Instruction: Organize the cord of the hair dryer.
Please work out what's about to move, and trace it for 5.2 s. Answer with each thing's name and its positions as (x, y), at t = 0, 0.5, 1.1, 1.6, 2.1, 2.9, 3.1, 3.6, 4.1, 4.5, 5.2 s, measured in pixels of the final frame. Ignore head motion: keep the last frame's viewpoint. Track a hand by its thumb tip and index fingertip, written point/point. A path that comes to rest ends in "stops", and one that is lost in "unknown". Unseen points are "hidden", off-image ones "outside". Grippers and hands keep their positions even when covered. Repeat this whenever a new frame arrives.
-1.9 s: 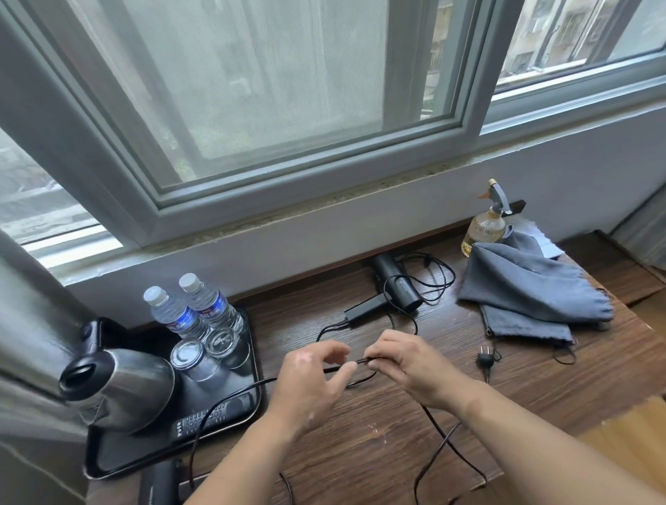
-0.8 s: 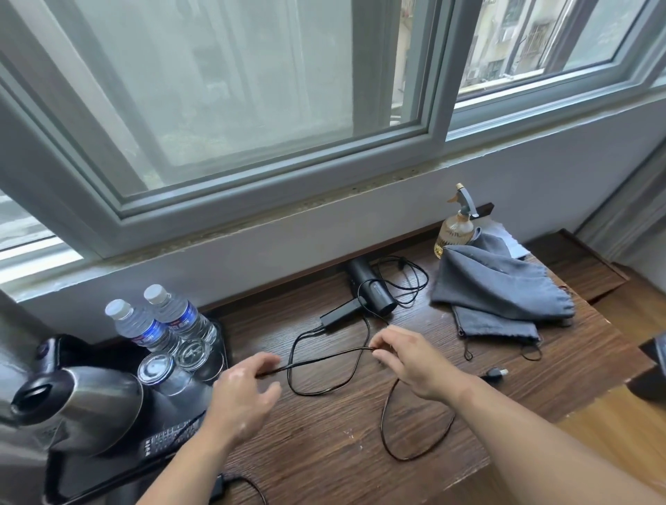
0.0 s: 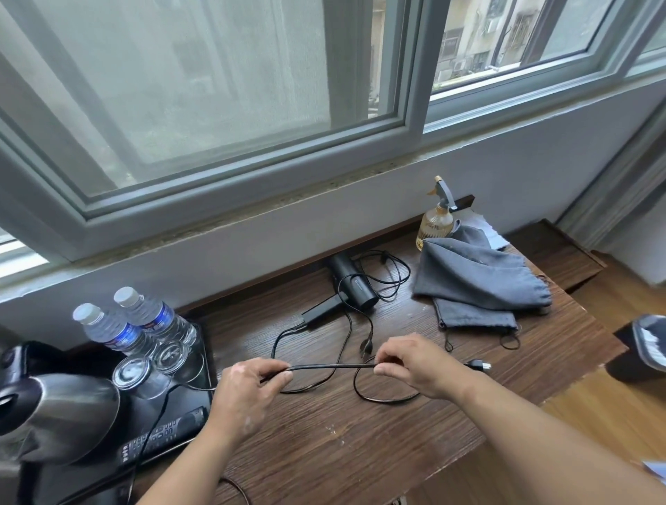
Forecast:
black folding hair dryer with cord: hidden hidden (108, 502) outside outside outside (93, 498) (168, 404) (183, 393) (208, 374) (233, 370)
left hand: (292, 374)/(292, 370) (287, 382)/(284, 375) (305, 392)/(296, 367) (276, 424)/(270, 408) outside outside (110, 497)/(100, 480) (190, 416)/(169, 382) (198, 394)/(192, 376) (216, 362)/(209, 350) (220, 359)/(218, 345)
right hand: (373, 368)/(377, 365) (418, 341)/(420, 338) (452, 352)/(449, 349) (404, 380)/(405, 361) (368, 409)/(371, 393) (299, 429)/(300, 412) (264, 415)/(266, 396) (220, 407)/(220, 368) (259, 375)/(263, 368) (262, 354)/(266, 359) (263, 350)/(261, 349)

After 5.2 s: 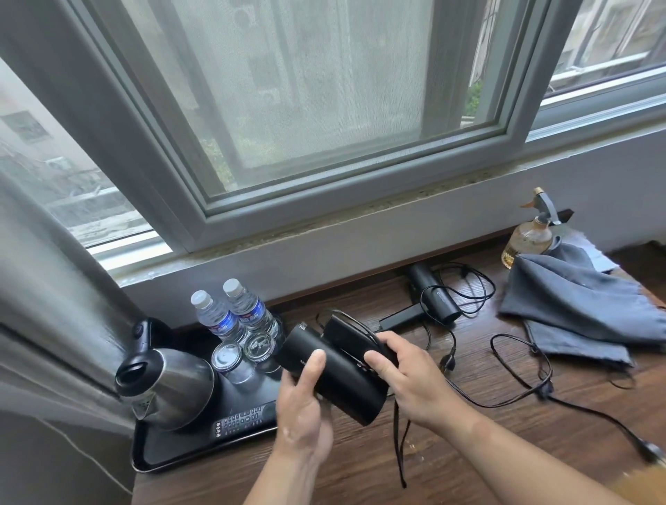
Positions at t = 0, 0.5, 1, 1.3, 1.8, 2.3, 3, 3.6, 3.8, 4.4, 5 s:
black folding hair dryer with cord: (338, 369) (364, 403) (369, 400) (382, 413) (391, 424) (395, 439) (389, 431) (370, 412) (351, 395) (300, 359) (288, 359)
left hand: (330, 356)/(319, 343) (352, 422)/(349, 389) (378, 415)/(361, 380) (403, 446)/(380, 404) (396, 441)/(383, 413) (381, 451)/(375, 422) (373, 439)/(364, 411) (350, 425)/(343, 362) (332, 403)/(318, 360) (289, 375)/(270, 357) (287, 365)/(268, 355)
right hand: (366, 353)/(363, 351) (379, 356)/(388, 370) (374, 343)/(368, 358) (373, 328)/(366, 343) (356, 329)/(357, 345) (360, 378)/(356, 357) (358, 369)/(374, 348) (396, 359)/(396, 358) (408, 367)/(409, 366) (414, 401)/(413, 393) (371, 455)/(368, 445)

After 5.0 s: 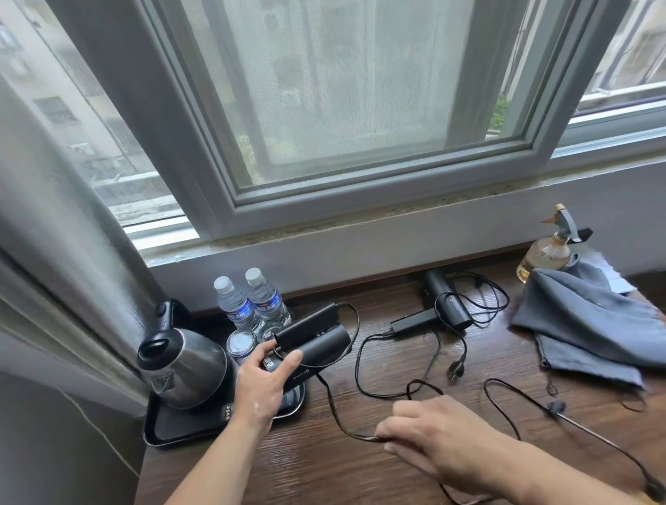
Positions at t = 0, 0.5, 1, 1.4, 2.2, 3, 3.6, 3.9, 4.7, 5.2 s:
black folding hair dryer with cord: (307, 347) (360, 388) (377, 412) (383, 413) (346, 345) (289, 298) (290, 314) (313, 343) (372, 397) (366, 387)
left hand: (305, 353)/(285, 342) (344, 388)/(335, 373) (369, 428)/(361, 393) (367, 418)/(366, 388) (331, 360)/(325, 341) (275, 305)/(265, 300) (283, 323)/(268, 314) (305, 348)/(289, 335) (361, 408)/(344, 383) (346, 390)/(337, 369)
right hand: (383, 443)/(380, 435) (358, 349)/(359, 349) (361, 322)/(360, 326) (370, 327)/(372, 328) (389, 343)/(373, 341) (389, 423)/(379, 415) (369, 426)/(360, 418) (382, 362)/(377, 361) (367, 287)/(365, 289) (389, 320)/(394, 325)

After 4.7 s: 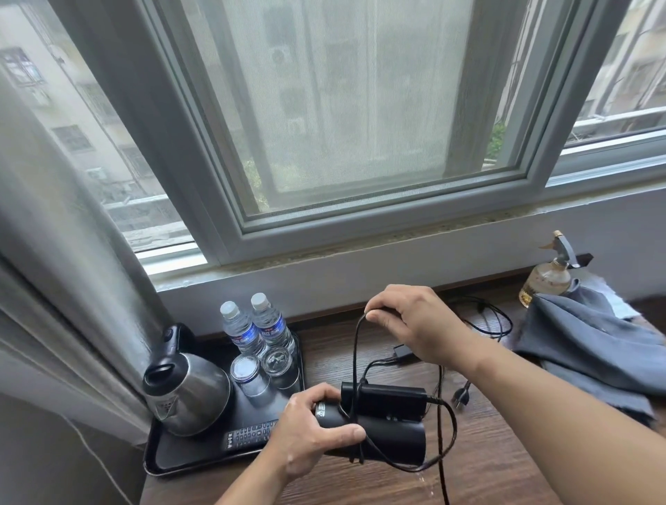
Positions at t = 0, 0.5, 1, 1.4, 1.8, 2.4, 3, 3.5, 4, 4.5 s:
black folding hair dryer with cord: (375, 425) (369, 415) (323, 341) (298, 327) (318, 360) (358, 407) (380, 427) (368, 412) (325, 343) (318, 347)
left hand: (364, 437)/(347, 410) (349, 418)/(340, 396) (313, 350)/(304, 342) (289, 336)/(275, 335) (312, 370)/(294, 357) (354, 424)/(339, 391) (365, 431)/(354, 405) (347, 421)/(342, 398) (316, 355)/(300, 350) (314, 360)/(294, 351)
right hand: (369, 314)/(367, 316) (391, 346)/(396, 351) (398, 424)/(389, 422) (386, 475)/(375, 466) (371, 450)/(369, 448) (363, 348)/(363, 351) (355, 343)/(358, 343) (399, 351)/(393, 350) (397, 407)/(385, 398) (374, 450)/(361, 431)

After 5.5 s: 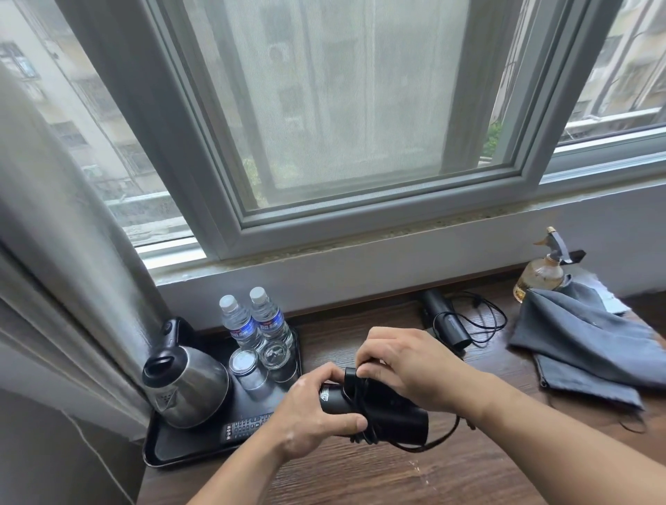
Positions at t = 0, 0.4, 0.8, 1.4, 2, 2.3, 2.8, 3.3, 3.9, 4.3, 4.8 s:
black folding hair dryer with cord: (377, 413) (373, 414) (369, 415) (356, 408) (350, 404) (347, 397) (338, 385) (347, 381) (357, 356) (355, 323) (350, 321)
left hand: (366, 426)/(350, 394) (365, 417)/(341, 395) (352, 420)/(332, 387) (344, 416)/(330, 396) (340, 411)/(323, 392) (341, 405)/(317, 386) (334, 394)/(313, 385) (345, 381)/(321, 377) (340, 391)/(329, 354) (340, 348)/(325, 326) (331, 341)/(317, 327)
right hand: (356, 365)/(359, 366) (372, 370)/(368, 366) (409, 344)/(398, 342) (413, 349)/(417, 356) (406, 368)/(410, 376) (400, 371)/(399, 384) (394, 415)/(407, 382) (390, 427)/(396, 396) (403, 368)/(398, 364) (393, 332)/(391, 330) (382, 330)/(383, 327)

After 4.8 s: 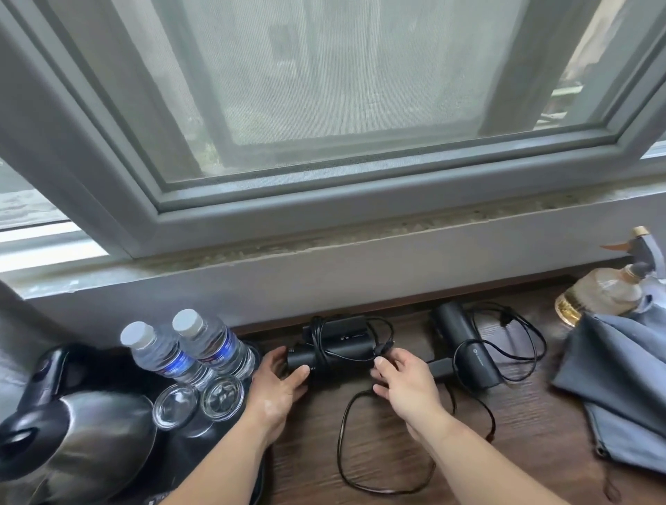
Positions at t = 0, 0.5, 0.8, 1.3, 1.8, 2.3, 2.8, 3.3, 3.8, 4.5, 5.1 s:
black folding hair dryer with cord: (464, 349) (464, 349) (464, 349) (464, 349) (470, 348) (490, 405) (451, 498) (338, 486) (338, 472) (337, 485) (341, 486)
left hand: (306, 374)/(289, 349) (304, 374)/(290, 350) (302, 388)/(281, 366) (386, 425)/(370, 393) (426, 386)/(408, 350) (443, 447)/(437, 414) outside outside outside outside outside
right hand: (379, 363)/(380, 354) (370, 363)/(378, 368) (369, 375)/(391, 356) (498, 424)/(509, 394) (470, 399)/(498, 359) (506, 467)/(518, 422) outside outside outside outside outside

